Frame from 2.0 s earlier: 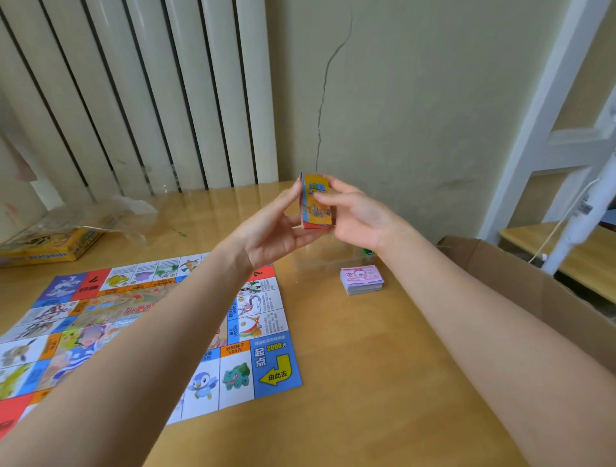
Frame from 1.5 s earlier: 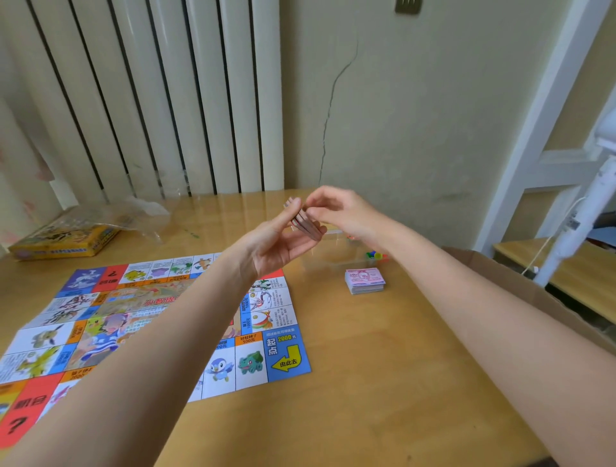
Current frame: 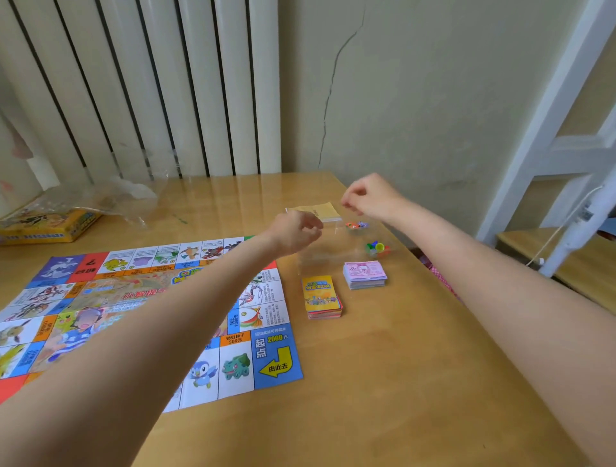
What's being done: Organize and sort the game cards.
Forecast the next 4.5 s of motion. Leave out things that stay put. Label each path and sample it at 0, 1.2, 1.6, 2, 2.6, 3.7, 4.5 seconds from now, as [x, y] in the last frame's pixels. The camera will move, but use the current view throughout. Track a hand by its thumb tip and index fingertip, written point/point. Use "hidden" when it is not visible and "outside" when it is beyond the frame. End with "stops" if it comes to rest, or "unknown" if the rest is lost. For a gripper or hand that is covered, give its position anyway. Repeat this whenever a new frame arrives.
colored pawns and die: [375, 247] [337, 238] [335, 243] [334, 242] [333, 239] [330, 263] [330, 263]
bunch of small colorful tokens: [358, 225] [358, 225] [358, 225] [358, 225] [358, 225] [358, 225] [316, 218]
clear plastic tray: [342, 240] [318, 232] [317, 234] [316, 235] [316, 236] [312, 231] [316, 230]
left hand: [319, 229]/[322, 224] [303, 250]/[307, 248] [299, 252]/[302, 252] [298, 252]/[301, 249] [298, 253]/[301, 250] [304, 247]/[305, 243] [304, 247]/[306, 242]
right hand: [347, 196]/[339, 207] [342, 241]/[335, 240] [342, 247]/[330, 242] [335, 249]/[329, 248] [336, 245]/[328, 240] [324, 235]/[317, 238] [327, 224]/[312, 218]

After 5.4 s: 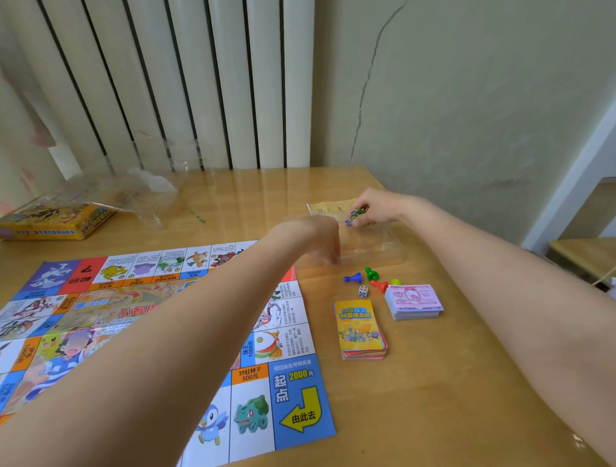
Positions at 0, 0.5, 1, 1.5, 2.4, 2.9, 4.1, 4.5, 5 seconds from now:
bunch of small colorful tokens: [356, 215] [369, 201] [418, 263] [417, 277] [417, 277] [417, 277] [417, 277] hidden hidden
clear plastic tray: [356, 241] [356, 241] [356, 239] [356, 238] [354, 239] [355, 237] [342, 236] stops
left hand: [339, 260]/[333, 251] [339, 261]/[337, 251] [336, 260]/[333, 252] [336, 259]/[330, 251] [340, 261]/[334, 246] [339, 262]/[334, 247] [350, 264]/[352, 256] [356, 307]/[340, 290] [360, 324]/[338, 313]
right hand: [349, 225]/[345, 222] [365, 213]/[363, 212] [413, 275]/[412, 270] [412, 266]/[399, 259] [365, 220]/[357, 223] [374, 209]/[360, 213] [390, 261]/[389, 268] [352, 328]/[367, 313] [360, 347]/[370, 323]

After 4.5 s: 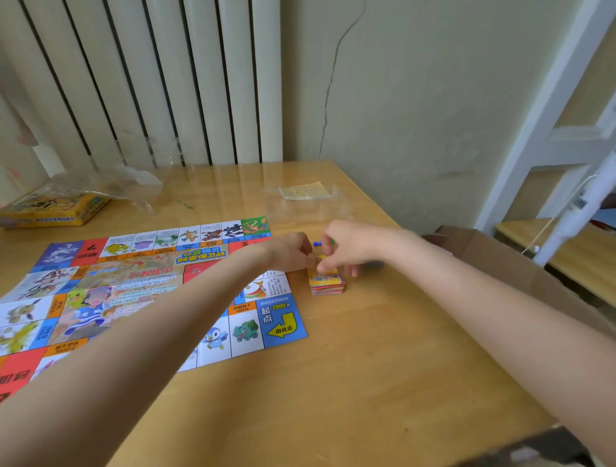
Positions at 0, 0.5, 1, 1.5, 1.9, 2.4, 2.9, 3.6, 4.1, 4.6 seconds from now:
deck of game cards: [326, 279] [328, 279] [326, 280] [327, 279] [327, 280] [326, 280] [327, 273] [286, 217] [294, 237] [279, 230]
yellow game card: hidden hidden hidden hidden hidden hidden hidden hidden [298, 236] [324, 224]
left hand: [321, 259]/[310, 251] [325, 272]/[308, 268] [329, 268]/[312, 270] [331, 265]/[317, 245] [337, 263]/[329, 261] [331, 266]/[314, 261] [332, 255]/[324, 261] [269, 197]/[301, 212] [288, 212]/[304, 225] [276, 223]/[283, 223]
right hand: [318, 272]/[329, 261] [324, 286]/[332, 269] [324, 290]/[321, 256] [324, 290]/[321, 259] [325, 295]/[321, 268] [325, 290]/[320, 267] [326, 291]/[318, 265] [287, 226]/[280, 218] [294, 238]/[311, 228] [330, 237]/[337, 218]

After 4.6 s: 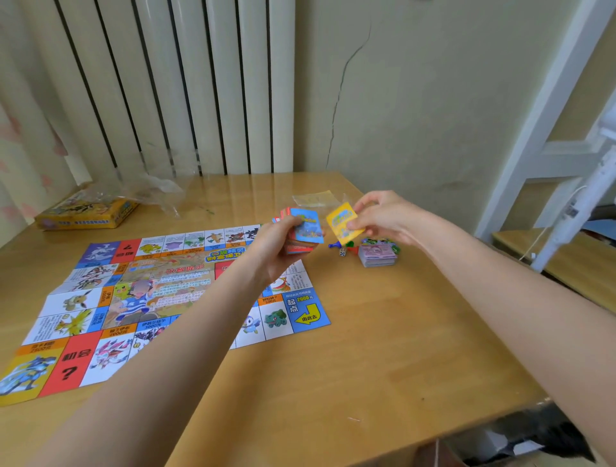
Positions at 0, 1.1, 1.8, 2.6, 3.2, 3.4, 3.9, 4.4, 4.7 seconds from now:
deck of game cards: [302, 230] [228, 264] [286, 252] [305, 272] [293, 263] [295, 265] [301, 265] [299, 259] [292, 255]
paper game board: [183, 287] [165, 278] stops
yellow game card: [345, 223] hidden [340, 279] [340, 279] hidden hidden hidden hidden hidden
blue game card: [306, 225] [231, 259] [304, 246] [361, 319] stops
yellow game card: hidden hidden hidden [314, 270] [336, 271] [339, 272] [340, 280] stops
red game card: hidden hidden hidden hidden [300, 261] [301, 263] [318, 259] [323, 254] [317, 249]
left hand: [301, 223]/[306, 224] [230, 251]/[225, 254] [300, 242]/[303, 242] [313, 264]/[307, 260] [301, 259]/[294, 255] [304, 261]/[297, 255] [313, 254]/[317, 257] [310, 251]/[313, 249] [311, 246]/[312, 244]
right hand: [348, 237]/[355, 219] [261, 302]/[264, 259] [306, 244]/[320, 246] [342, 280]/[359, 287] [337, 269]/[345, 270] [338, 271]/[349, 267] [323, 260]/[329, 264] [327, 251]/[327, 250] [321, 249]/[319, 247]

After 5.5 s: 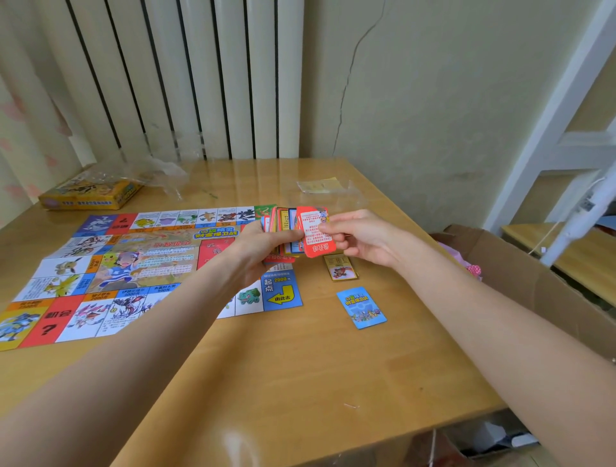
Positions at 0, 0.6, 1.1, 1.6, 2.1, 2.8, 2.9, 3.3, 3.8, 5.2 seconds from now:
deck of game cards: [285, 234] [269, 233] [291, 228] [292, 226] [306, 253] [311, 265] [314, 264] [306, 251] [290, 249] [284, 231]
blue game card: hidden [276, 229] [297, 225] [303, 221] [342, 251] [363, 308] stops
yellow game card: hidden hidden hidden hidden [313, 246] [320, 263] [323, 262] [323, 244] [342, 235] [335, 268]
red game card: hidden hidden hidden hidden hidden hidden hidden hidden [295, 244] [335, 222]
left hand: [302, 234]/[302, 229] [279, 229]/[267, 228] [299, 227]/[297, 229] [302, 224]/[303, 223] [316, 252]/[318, 256] [321, 267]/[317, 261] [322, 264]/[319, 258] [315, 246]/[322, 245] [293, 249]/[302, 246] [292, 233]/[284, 229]
right hand: [318, 232]/[319, 228] [311, 229]/[311, 219] [315, 230]/[322, 228] [304, 218]/[308, 222] [343, 242]/[346, 243] [364, 305]/[379, 284] [357, 293]/[374, 275] [327, 242]/[333, 243] [347, 229]/[341, 230] [331, 218]/[328, 218]

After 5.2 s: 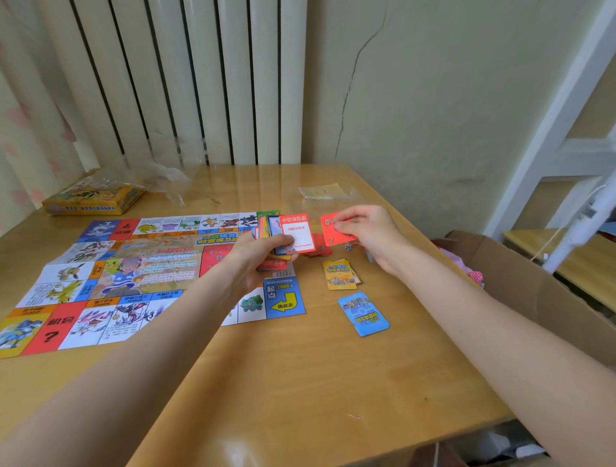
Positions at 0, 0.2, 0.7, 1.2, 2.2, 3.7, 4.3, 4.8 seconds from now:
deck of game cards: [288, 238] [289, 235] [272, 220] [274, 237] [300, 267] [286, 246] [305, 267] [293, 256]
red game card: [339, 229] [328, 229] [317, 247] hidden hidden hidden hidden hidden
red game card: [297, 233] [298, 233] [319, 222] [311, 244] [319, 244] stops
blue game card: hidden hidden [277, 214] [279, 231] [365, 314] stops
yellow game card: hidden hidden hidden hidden [309, 260] [348, 237] [339, 278] [333, 277]
left hand: [295, 240]/[287, 235] [297, 238]/[289, 235] [282, 213]/[275, 216] [286, 225]/[277, 230] [306, 261]/[312, 263] [294, 238]/[295, 236] [314, 260]/[309, 263] [304, 248]/[299, 249]
right hand: [335, 225]/[331, 225] [324, 217]/[321, 226] [319, 218]/[320, 213] [322, 235]/[325, 227] [362, 303]/[357, 291] [349, 241]/[355, 235] [342, 270]/[348, 268] [332, 252]/[345, 259]

